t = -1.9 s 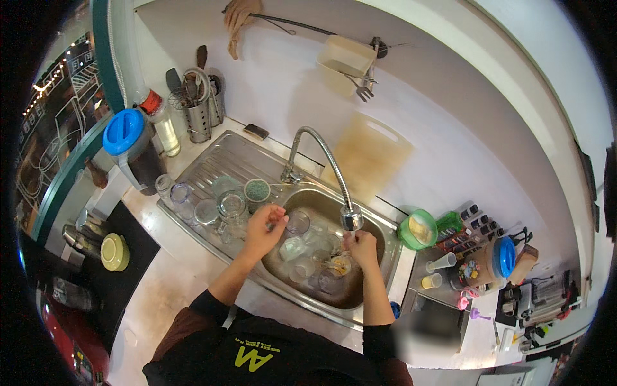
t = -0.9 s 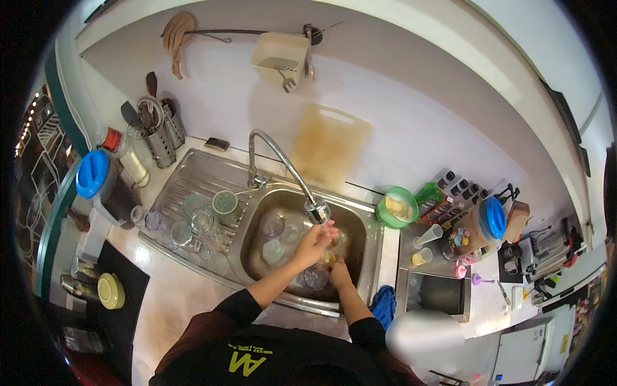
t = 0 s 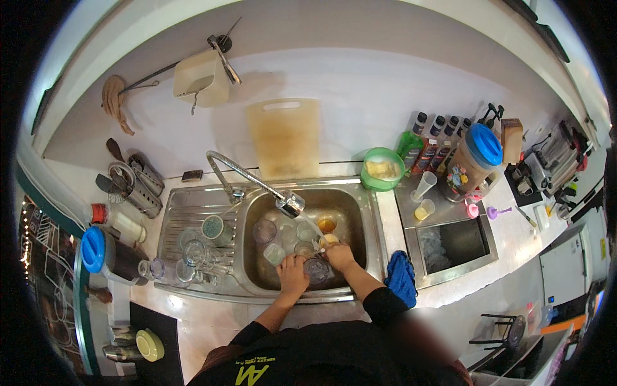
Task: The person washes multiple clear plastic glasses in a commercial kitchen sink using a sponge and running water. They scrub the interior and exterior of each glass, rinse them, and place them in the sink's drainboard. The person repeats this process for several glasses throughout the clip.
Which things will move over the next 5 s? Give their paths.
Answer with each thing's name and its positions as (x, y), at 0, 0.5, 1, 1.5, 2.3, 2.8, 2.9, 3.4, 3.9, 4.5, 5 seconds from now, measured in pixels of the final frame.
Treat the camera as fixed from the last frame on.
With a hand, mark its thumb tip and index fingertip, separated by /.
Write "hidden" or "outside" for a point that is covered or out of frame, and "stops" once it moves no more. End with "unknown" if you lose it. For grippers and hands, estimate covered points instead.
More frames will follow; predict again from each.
tall clear glass: (329, 243) (332, 240) (331, 260) (333, 264) (316, 242) (319, 245) (320, 243) (312, 251) (292, 247) (312, 221) (283, 224)
yellow sponge: (382, 170) (382, 170) (382, 170) (382, 170) (382, 170) (372, 170) (377, 167) (377, 170) (382, 164) (350, 213) (304, 239)
left hand: (304, 274)/(303, 258) (301, 273)/(302, 261) (296, 267)/(303, 261) (299, 270)/(306, 262) (328, 252)/(312, 235) (311, 245)/(326, 242) (308, 243)/(327, 241) (312, 263)/(299, 243) (287, 264)/(272, 224) (306, 231)/(283, 204) (283, 220)/(264, 219)
right hand: (325, 255)/(328, 252) (328, 247)/(332, 246) (335, 241)/(336, 243) (335, 241)/(334, 246) (315, 211)/(316, 222) (366, 177)/(367, 167) (373, 171)/(376, 161) (374, 172)/(378, 162) (378, 159)/(386, 153) (357, 207)/(353, 201) (303, 238)/(300, 232)

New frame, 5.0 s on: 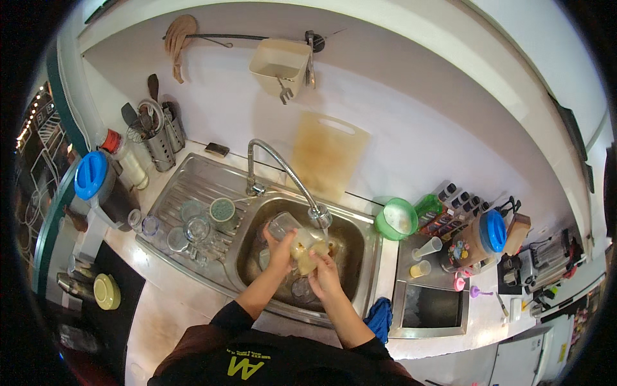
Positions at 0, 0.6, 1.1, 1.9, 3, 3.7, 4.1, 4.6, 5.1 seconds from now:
tall clear glass: (293, 234) (304, 238) (304, 237) (300, 239) (298, 248) (312, 267) (314, 279) (322, 275) (305, 271)
yellow sponge: (310, 258) (311, 251) (307, 241) (306, 247) (304, 263) (327, 241) (336, 259) (347, 245) (321, 257)
left hand: (296, 232)/(276, 222) (300, 230)/(280, 224) (300, 230)/(290, 221) (297, 218)/(292, 214) (281, 233)/(294, 216) (309, 249)/(323, 257) (316, 260)/(332, 275) (321, 255)/(336, 269) (299, 248)/(307, 251)
right hand: (308, 256)/(307, 249) (321, 255)/(313, 237) (302, 256)/(301, 242) (302, 257)/(302, 245) (318, 255)/(304, 248) (324, 253)/(324, 235) (328, 258)/(330, 255) (335, 242)/(336, 246) (302, 274)/(306, 256)

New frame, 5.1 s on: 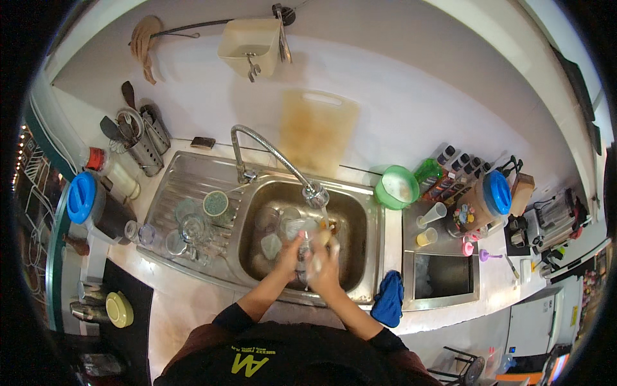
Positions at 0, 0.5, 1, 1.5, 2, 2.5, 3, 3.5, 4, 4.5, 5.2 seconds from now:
tall clear glass: (308, 255) (275, 255) (262, 258) stops
yellow sponge: (323, 237) (302, 250) (287, 238) (282, 222) (347, 218) (355, 217) (383, 226) (340, 247) (349, 249) (358, 251) (355, 256)
long metal spoon: hidden hidden hidden (287, 215) (320, 215) (327, 215) (352, 218) (331, 225) (328, 234) (317, 251) (316, 251)
left hand: (300, 231)/(308, 232) (293, 268)/(277, 238) (274, 272)/(261, 246) (272, 273)/(263, 248) (278, 267)/(266, 242) (301, 258)/(299, 247) (334, 239)/(338, 234) (330, 229)/(337, 230) (326, 212)/(330, 213) (321, 232)/(327, 234) (319, 244)/(325, 247)
right hand: (306, 258)/(307, 239) (293, 254)/(293, 245) (286, 251)/(284, 235) (274, 223)/(279, 218) (354, 212)/(350, 216) (363, 212)/(360, 215) (387, 226)/(387, 229) (339, 260)/(337, 253) (348, 260)/(345, 253) (354, 260)/(355, 253) (352, 265)/(352, 258)

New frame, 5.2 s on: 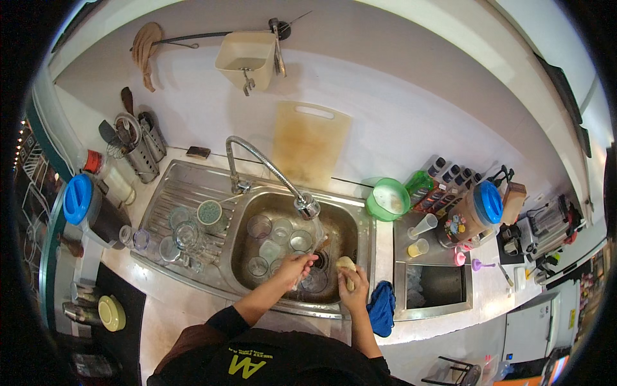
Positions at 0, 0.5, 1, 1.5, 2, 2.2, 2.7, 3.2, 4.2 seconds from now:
yellow sponge: (346, 266) (330, 263) (333, 260) (294, 285) (339, 256) (329, 249) (319, 244) (321, 252) (323, 262)
long metal spoon: (308, 262) (324, 282) (317, 276) (300, 262) (243, 256) (243, 261) hidden hidden hidden
long metal spoon: hidden hidden hidden hidden hidden (315, 242) (310, 252) (353, 235) (263, 244)
left hand: (311, 254)/(317, 258) (317, 285)/(319, 296) (307, 288)/(303, 296) (293, 259)/(300, 255) (220, 236)/(228, 247) (234, 249)/(237, 257) (297, 263)/(295, 251) (304, 252)/(306, 254) (271, 239)/(268, 238)
right hand: (343, 275)/(343, 268) (346, 254)/(339, 254) (353, 248)/(337, 253) (295, 261)/(296, 268) (323, 252)/(332, 252) (318, 245)/(329, 240) (321, 242)/(321, 244) (343, 237)/(330, 242) (327, 252)/(324, 259)

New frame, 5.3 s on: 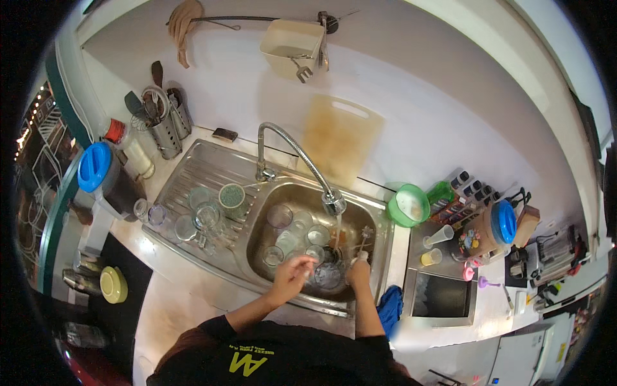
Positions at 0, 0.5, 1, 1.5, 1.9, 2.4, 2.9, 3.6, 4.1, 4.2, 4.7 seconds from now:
yellow sponge: (361, 258) (344, 268) (337, 272) (337, 262) (343, 257) (344, 271) (359, 242) (393, 212) (400, 200) (400, 200) (380, 218)
long metal spoon: (363, 243) (350, 233) (332, 246) (334, 254) (331, 271) (253, 254) (262, 254) hidden hidden hidden hidden
purple-tinted clear shaker cup: (328, 276) (328, 276) (328, 276) (328, 276) (328, 276) (328, 273) (345, 248) (334, 226) (320, 220) (319, 222) (339, 227)
left hand: (309, 268)/(311, 261) (335, 261)/(334, 256) (327, 275)/(328, 273) (327, 283)/(326, 278) (319, 296)/(319, 292) (236, 274)/(247, 263) (263, 253)/(255, 258) (326, 216)/(332, 219) (322, 233)/(312, 211) (319, 238)/(308, 213) (334, 244)/(333, 214)
right hand: (348, 264)/(352, 256) (340, 260)/(337, 257) (329, 267)/(329, 268) (342, 253)/(332, 255) (346, 246)/(338, 254) (332, 275)/(340, 271) (359, 245)/(361, 244) (381, 207)/(390, 208) (390, 205)/(400, 195) (389, 206)/(396, 196) (385, 218)/(386, 214)

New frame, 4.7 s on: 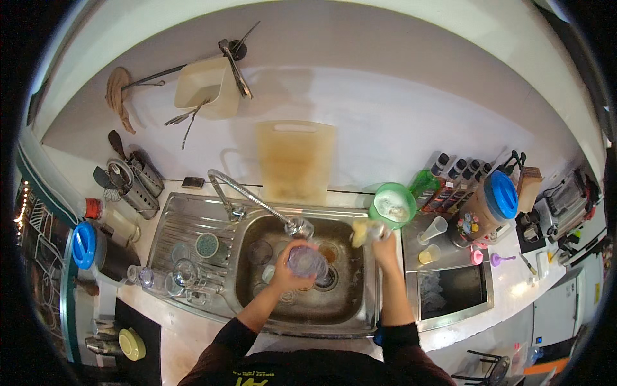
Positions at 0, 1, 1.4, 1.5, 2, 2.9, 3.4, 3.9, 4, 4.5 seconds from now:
yellow sponge: (364, 232) (292, 282) (335, 246) (320, 246) (341, 269) (335, 299) (351, 278) (337, 251) (340, 248) (314, 272)
purple-tinted clear shaker cup: (307, 262) (276, 263) (305, 278) (308, 285) (307, 290) (329, 295) (329, 295) (329, 295) (329, 295) hidden
clear drinking glass: hidden hidden hidden hidden hidden (308, 275) (334, 265) (323, 258) (324, 269) (287, 257)
left hand: (316, 273)/(307, 244) (253, 251)/(277, 245) (288, 268)/(302, 262) (301, 268)/(307, 262) (303, 269)/(326, 282) (314, 283)/(313, 281) (326, 252)/(316, 257) (317, 240)/(323, 237) (320, 246)/(331, 245) (257, 244)/(271, 235)
right hand: (370, 230)/(371, 225) (280, 289)/(287, 263) (321, 244)/(326, 246) (315, 248)/(318, 240) (326, 266)/(330, 260) (331, 295)/(333, 294) (356, 263)/(345, 258) (335, 255)/(340, 245) (337, 252)/(341, 243) (319, 260)/(313, 262)

